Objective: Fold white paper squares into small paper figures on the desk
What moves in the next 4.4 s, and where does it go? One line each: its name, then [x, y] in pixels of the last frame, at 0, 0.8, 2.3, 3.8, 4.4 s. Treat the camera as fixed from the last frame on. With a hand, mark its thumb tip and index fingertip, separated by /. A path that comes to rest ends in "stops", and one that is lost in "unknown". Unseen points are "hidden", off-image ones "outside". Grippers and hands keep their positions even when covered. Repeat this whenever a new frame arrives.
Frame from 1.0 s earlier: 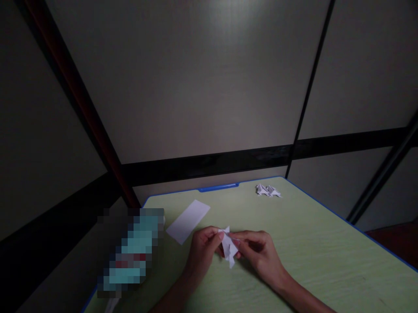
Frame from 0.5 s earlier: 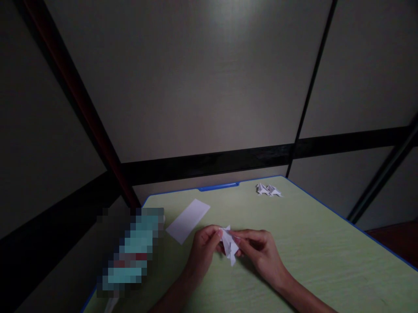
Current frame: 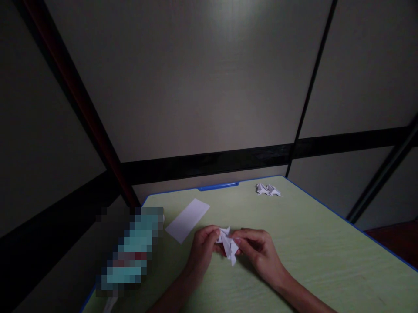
folded white paper figure: [228, 245] [224, 246] [223, 237] [228, 238] [234, 247]
left hand: [222, 230]/[226, 237] [223, 230]/[223, 244] [231, 237]/[232, 240] [236, 245]/[235, 253] [241, 255]/[238, 265]
right hand: [233, 239]/[228, 244] [230, 244]/[225, 247] [232, 248]/[232, 251] [232, 243]/[237, 247] [232, 250]/[235, 246]

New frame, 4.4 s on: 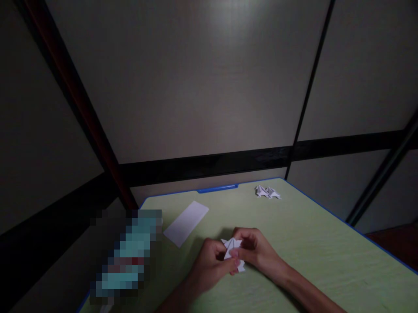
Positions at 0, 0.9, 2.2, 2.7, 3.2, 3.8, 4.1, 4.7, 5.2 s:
folded white paper figure: [233, 252] [237, 257] [236, 252] [226, 247] [226, 239] [229, 239] [229, 239] [227, 252] [223, 246]
left hand: [240, 261]/[237, 271] [239, 267]/[237, 269] [238, 254]/[237, 260] [224, 234]/[223, 247] [231, 243]/[229, 255] [234, 247]/[231, 254] [233, 248]/[227, 255] [227, 239]/[228, 244] [221, 234]/[224, 240]
right hand: [231, 255]/[234, 250] [235, 232]/[240, 252] [232, 245]/[238, 257] [227, 243]/[237, 259] [231, 236]/[238, 253] [232, 240]/[240, 257] [232, 241]/[243, 261] [228, 248]/[242, 264] [228, 241]/[236, 260]

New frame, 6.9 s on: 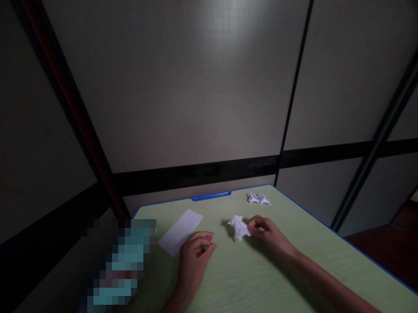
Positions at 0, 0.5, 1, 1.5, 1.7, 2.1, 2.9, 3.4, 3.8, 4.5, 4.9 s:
folded white paper figure: [239, 228] [275, 198] [269, 197] [272, 199] stops
white paper sheet: [180, 231] [180, 231] [180, 231] [180, 231] [180, 228] [186, 229] [187, 231] [184, 228] [187, 227] [214, 241] [208, 249]
left hand: [214, 243]/[214, 250] [213, 244]/[215, 251] [213, 245]/[216, 251] [194, 245]/[197, 235] [186, 242]/[184, 232] [184, 243]/[189, 239] [184, 244]/[187, 241] [180, 243]/[187, 235] [185, 232]/[191, 231] [205, 245]/[200, 252] [203, 237]/[203, 237]
right hand: [250, 225]/[252, 231] [285, 200]/[284, 204] [272, 199]/[271, 203] [224, 255]/[222, 265] [225, 257]/[224, 267] [222, 260]/[221, 271] [222, 263]/[220, 274] [222, 264]/[219, 273] [224, 261]/[221, 268] [222, 258]/[216, 254] [218, 272]/[217, 267]

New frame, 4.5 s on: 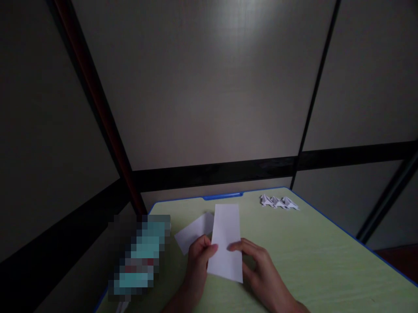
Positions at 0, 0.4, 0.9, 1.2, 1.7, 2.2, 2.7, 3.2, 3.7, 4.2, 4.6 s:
white paper sheet: [226, 242] [220, 249] [232, 248] [233, 249] [231, 250] [231, 251] [232, 252] [232, 252] [232, 252] [233, 255] [229, 249]
left hand: [217, 245]/[213, 251] [215, 237]/[215, 237] [232, 250]/[232, 241] [221, 241]/[227, 243] [226, 244]/[230, 255] [226, 244]/[229, 256] [226, 244]/[225, 260] [226, 244]/[229, 255] [226, 244]/[227, 258] [226, 246]/[220, 264] [223, 242]/[223, 257]
right hand: [234, 260]/[228, 256] [230, 273]/[229, 268] [239, 242]/[242, 252] [239, 242]/[244, 253] [238, 244]/[242, 254] [237, 243]/[242, 256] [240, 241]/[244, 252] [240, 241]/[244, 253] [239, 241]/[244, 253] [234, 246]/[248, 244] [230, 251]/[244, 243]

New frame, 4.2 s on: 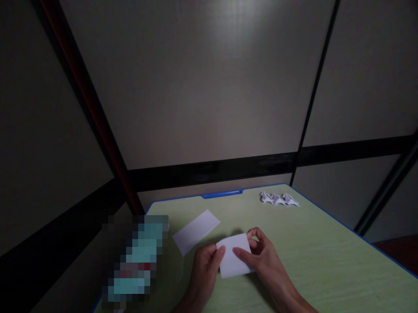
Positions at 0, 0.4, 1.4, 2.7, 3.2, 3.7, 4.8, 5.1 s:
white paper sheet: [234, 256] [230, 249] [221, 242] [227, 244] [223, 239] [241, 275] [240, 283] [239, 281]
left hand: [227, 247]/[221, 265] [223, 242]/[224, 257] [214, 237]/[214, 247] [217, 240]/[215, 257] [214, 239]/[218, 250] [219, 238]/[234, 255] [226, 250]/[228, 257] [230, 253]/[227, 258]
right hand: [236, 246]/[249, 243] [231, 252]/[245, 242] [233, 247]/[244, 246] [215, 270]/[219, 270] [226, 248]/[225, 274] [243, 246]/[253, 262] [239, 261]/[248, 271] [243, 257]/[253, 265]

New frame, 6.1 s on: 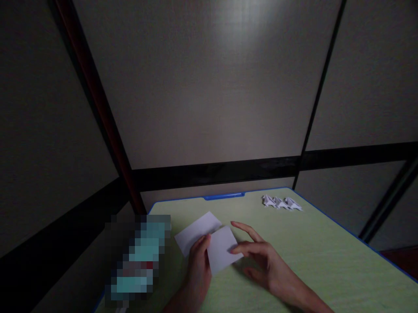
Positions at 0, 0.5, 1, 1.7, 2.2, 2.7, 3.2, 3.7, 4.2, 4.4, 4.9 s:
white paper sheet: [223, 250] [228, 252] [233, 251] [234, 251] [234, 251] [234, 252] [233, 252] [233, 252] [234, 254] [241, 257] [239, 258]
left hand: [212, 236]/[215, 235] [228, 243]/[227, 239] [236, 252]/[225, 259] [237, 252]/[236, 240] [235, 252]/[237, 242] [236, 250]/[234, 243] [235, 250]/[234, 244] [234, 250]/[233, 246] [235, 254]/[234, 253] [241, 258]/[237, 270] [239, 258]/[230, 272]
right hand: [246, 271]/[234, 253] [241, 264]/[237, 264] [241, 247]/[246, 252] [241, 243]/[243, 254] [241, 242]/[244, 253] [240, 243]/[248, 255] [240, 244]/[247, 255] [240, 243]/[248, 254] [238, 249]/[248, 237] [238, 246]/[249, 231] [235, 254]/[241, 253]

